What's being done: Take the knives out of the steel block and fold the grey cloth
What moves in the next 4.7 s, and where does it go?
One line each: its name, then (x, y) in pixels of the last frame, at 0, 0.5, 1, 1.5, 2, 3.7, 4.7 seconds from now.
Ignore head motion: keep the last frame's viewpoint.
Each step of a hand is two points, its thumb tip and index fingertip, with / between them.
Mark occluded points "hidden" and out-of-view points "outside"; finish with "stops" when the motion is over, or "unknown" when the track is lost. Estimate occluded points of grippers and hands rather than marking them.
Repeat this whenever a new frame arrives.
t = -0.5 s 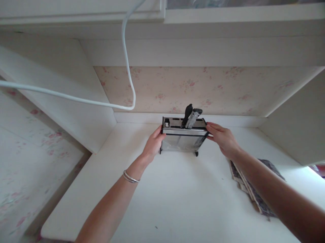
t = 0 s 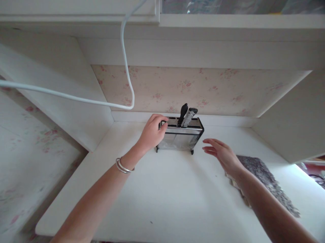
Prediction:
black-handled sharpening steel: (182, 115) (183, 114) (185, 94) (170, 69) (146, 118) (107, 145) (101, 148)
cleaver with grey marbled handle: (189, 117) (189, 117) (189, 117) (189, 117) (189, 117) (191, 138) (154, 177)
left hand: (166, 124)/(169, 120) (186, 112)/(189, 105) (190, 80)/(190, 69) (165, 45)/(158, 24) (144, 128)/(142, 119) (104, 158)/(108, 153) (98, 159)/(99, 153)
right hand: (208, 140)/(203, 141) (190, 171)/(185, 175) (192, 172)/(188, 175) (188, 172)/(185, 176) (188, 125)/(194, 119) (208, 131)/(213, 129) (161, 178)/(165, 178)

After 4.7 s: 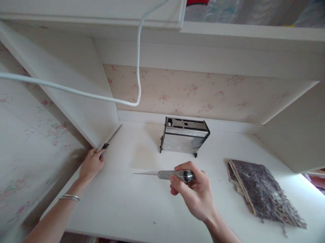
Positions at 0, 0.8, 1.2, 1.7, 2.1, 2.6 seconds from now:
cleaver with grey marbled handle: (164, 175) (149, 172) (147, 168) (140, 155) (125, 142) (122, 145)
left hand: (103, 155)/(104, 150) (139, 197)/(152, 221) (143, 189)/(147, 202) (126, 183)/(130, 191) (115, 159)/(118, 162) (108, 158)/(110, 161)
right hand: (171, 176)/(174, 176) (147, 202)/(142, 190) (146, 198)/(137, 188) (142, 204)/(129, 186) (165, 207)/(159, 205) (164, 205)/(160, 208)

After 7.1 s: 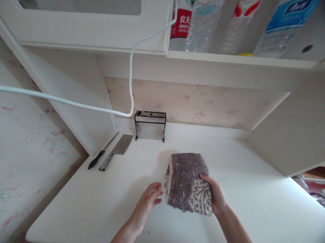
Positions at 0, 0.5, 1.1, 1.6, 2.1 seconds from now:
grey patterned cloth: (188, 183) (153, 191) (133, 178) (130, 173) (130, 171)
left hand: (160, 187)/(163, 186) (148, 180)/(146, 172) (127, 165)/(124, 158) (122, 161)/(118, 153) (151, 181)/(155, 186)
right hand: (199, 176)/(192, 177) (167, 184)/(164, 181) (168, 190)/(167, 196) (166, 193)/(165, 198) (168, 193)/(165, 194)

